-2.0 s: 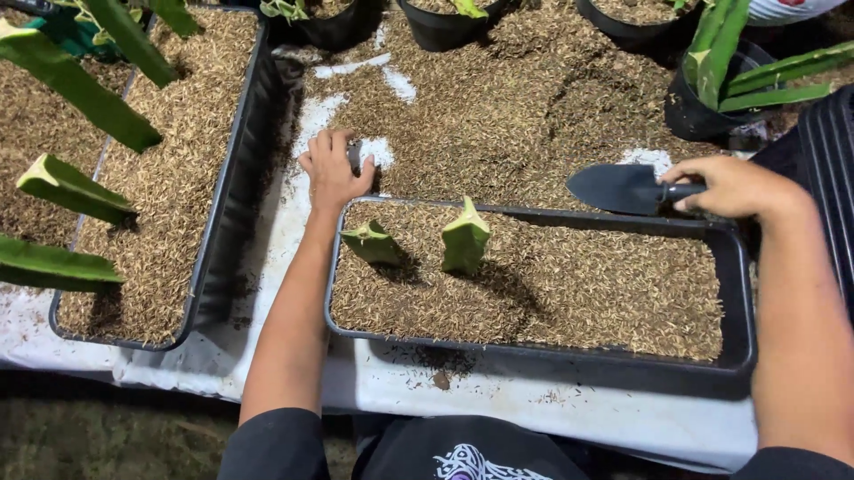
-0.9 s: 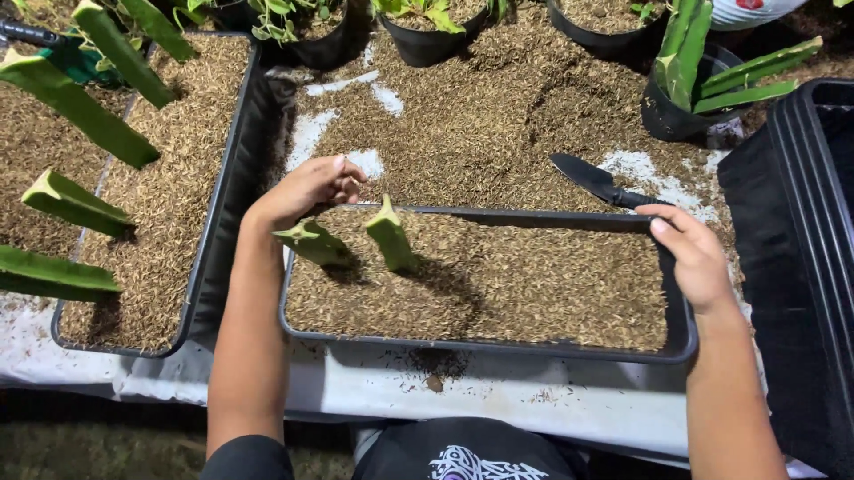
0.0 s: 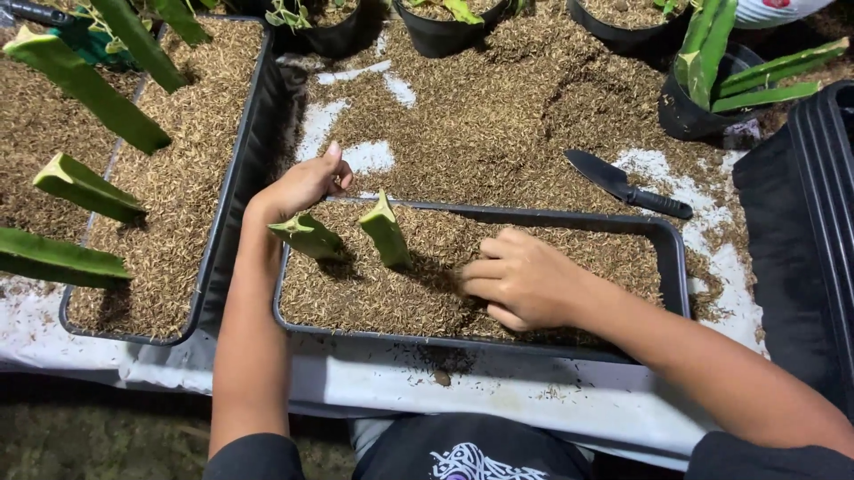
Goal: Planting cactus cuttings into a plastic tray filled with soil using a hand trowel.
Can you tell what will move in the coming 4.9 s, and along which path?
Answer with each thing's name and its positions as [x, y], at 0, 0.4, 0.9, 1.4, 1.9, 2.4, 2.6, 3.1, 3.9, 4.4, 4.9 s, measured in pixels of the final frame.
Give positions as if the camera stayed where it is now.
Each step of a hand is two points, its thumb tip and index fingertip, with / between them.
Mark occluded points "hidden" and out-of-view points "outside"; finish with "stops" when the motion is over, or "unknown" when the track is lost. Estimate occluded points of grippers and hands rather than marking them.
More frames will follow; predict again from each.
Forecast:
left hand: [341, 138]/[351, 186] [345, 144]/[350, 187] [342, 147]/[343, 188] [343, 147]/[343, 188] [345, 146]/[345, 188] [342, 145]/[342, 188] [343, 145]/[342, 189] [343, 146]/[341, 188] [343, 147]/[343, 186] [294, 114]/[312, 127] [178, 86]/[238, 112]

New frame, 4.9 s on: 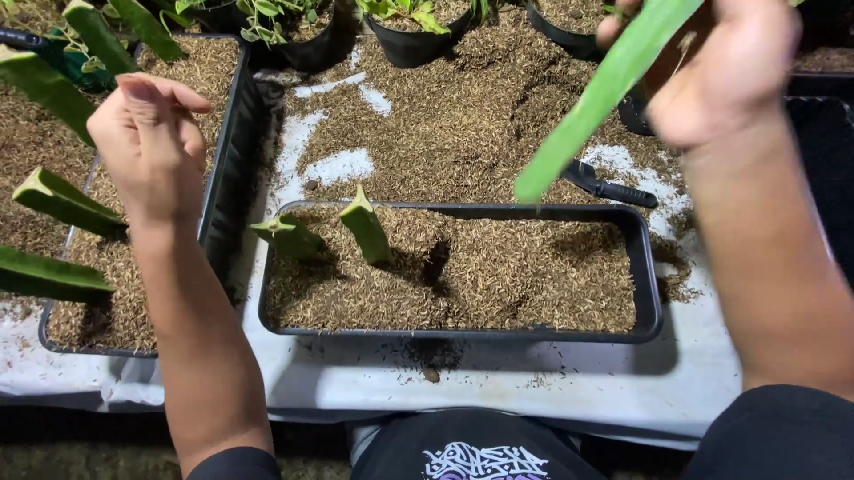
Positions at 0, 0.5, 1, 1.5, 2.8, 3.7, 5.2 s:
black hand trowel: [595, 185] [595, 185] [595, 185] [595, 185] [686, 257] [623, 190] [549, 191]
green cactus cutting: hidden [479, 215] [442, 239] stops
left hand: [147, 82]/[209, 109] [422, 250]/[426, 232] [424, 257]/[429, 249] [422, 251]/[421, 245] [421, 256]/[422, 262] [423, 257]/[427, 245] [424, 256]/[427, 235]

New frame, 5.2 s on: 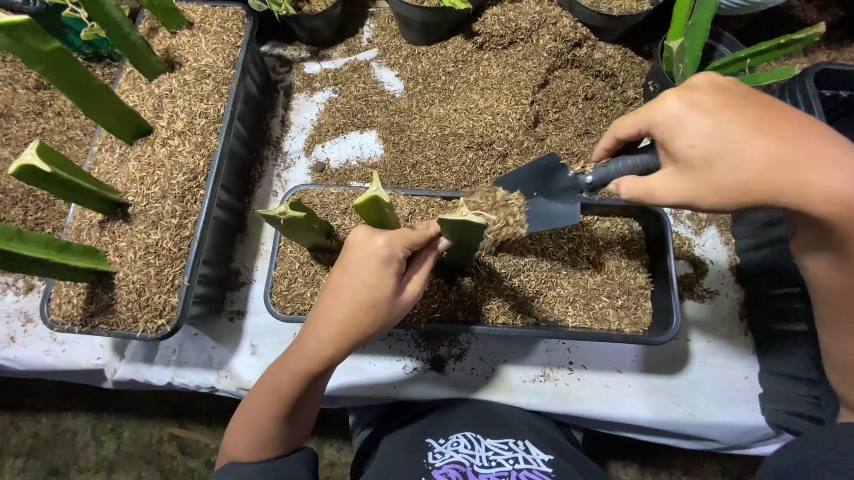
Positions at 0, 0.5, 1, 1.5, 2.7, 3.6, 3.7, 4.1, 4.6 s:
black hand trowel: [574, 185] [547, 218] [680, 166] [660, 206] [651, 189] [564, 298] [563, 299] [574, 298] [657, 290]
right hand: [612, 187]/[607, 172] [587, 231]/[574, 212] [703, 215]/[715, 187] [674, 240]/[677, 224] [670, 207]/[669, 186] [591, 312]/[584, 301] [591, 312]/[585, 295] [619, 314]/[609, 299] [728, 312]/[697, 269]

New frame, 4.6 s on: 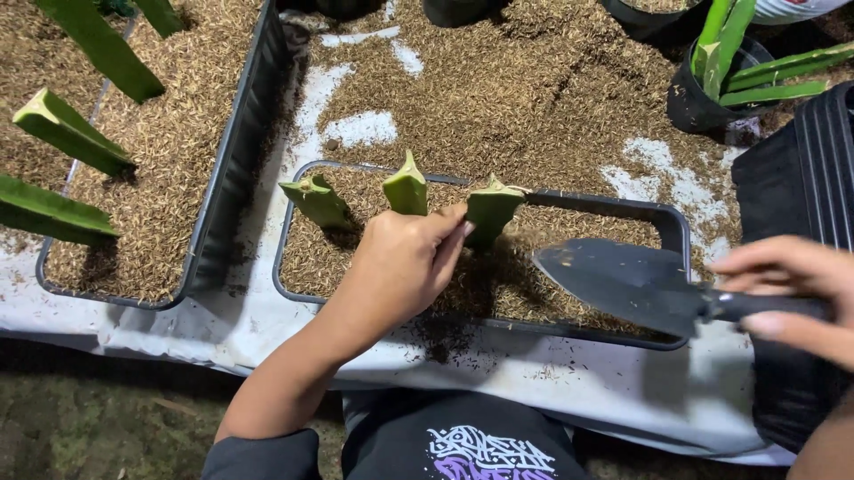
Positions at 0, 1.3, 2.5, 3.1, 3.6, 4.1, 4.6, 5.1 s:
black hand trowel: [667, 296] [516, 281] [568, 194] [533, 136] [528, 134] [567, 138] [549, 262] [512, 278]
left hand: [466, 228]/[470, 216] [468, 226]/[474, 218] [458, 213]/[478, 172] [440, 204]/[479, 174] [436, 201]/[478, 168] [438, 208]/[476, 171] [416, 216]/[467, 165] [416, 219]/[479, 177]
right hand: [740, 324]/[712, 278] [521, 289]/[506, 272] [559, 207]/[550, 191] [526, 159]/[517, 143] [524, 162]/[543, 186] [554, 175]/[540, 161] [553, 271]/[535, 258] [523, 288]/[503, 263]

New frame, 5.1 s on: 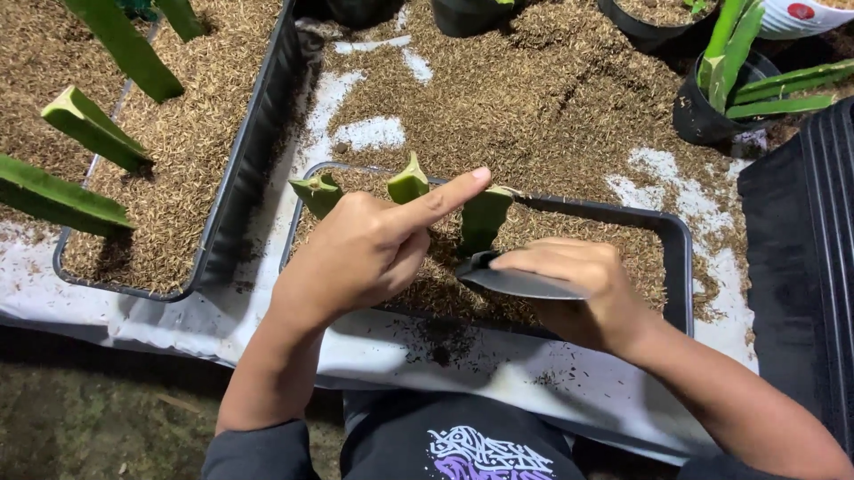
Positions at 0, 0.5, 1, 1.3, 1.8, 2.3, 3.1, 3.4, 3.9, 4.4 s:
black hand trowel: [510, 281] [503, 301] [526, 294] [512, 293] [600, 145] [533, 150] [536, 152] [612, 192] [543, 273] [529, 274]
left hand: [417, 223]/[478, 182] [417, 224]/[479, 179] [418, 227]/[478, 181] [434, 224]/[476, 178] [478, 216]/[479, 180] [465, 201]/[477, 174] [425, 245]/[471, 176] [418, 243]/[468, 175] stops
right hand: [520, 291]/[501, 267] [522, 298]/[494, 289] [537, 297]/[511, 287] [518, 300]/[503, 272] [569, 165]/[568, 151] [520, 168]/[509, 159] [524, 179]/[515, 176] [589, 205]/[588, 191] [532, 274]/[518, 264] [541, 276]/[526, 266]

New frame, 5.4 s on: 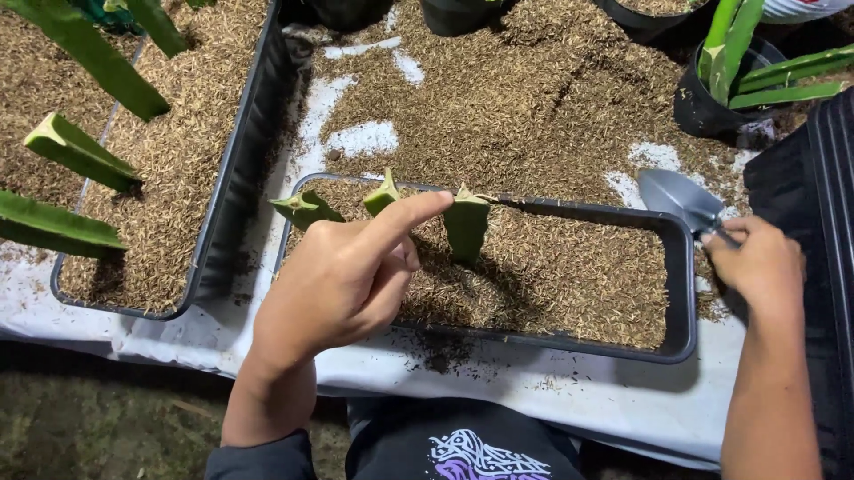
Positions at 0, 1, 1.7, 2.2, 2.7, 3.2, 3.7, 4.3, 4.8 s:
black hand trowel: [694, 209] [638, 164] [602, 149] [579, 111] [522, 146] [526, 132] [554, 153] [489, 163] [512, 125]
right hand: [705, 236]/[719, 229] [657, 188]/[659, 170] [613, 196]/[619, 169] [576, 123]/[574, 97] [497, 180]/[496, 174] [514, 157]/[511, 152] [522, 190]/[522, 186] [503, 191]/[481, 190] [500, 151]/[495, 147]

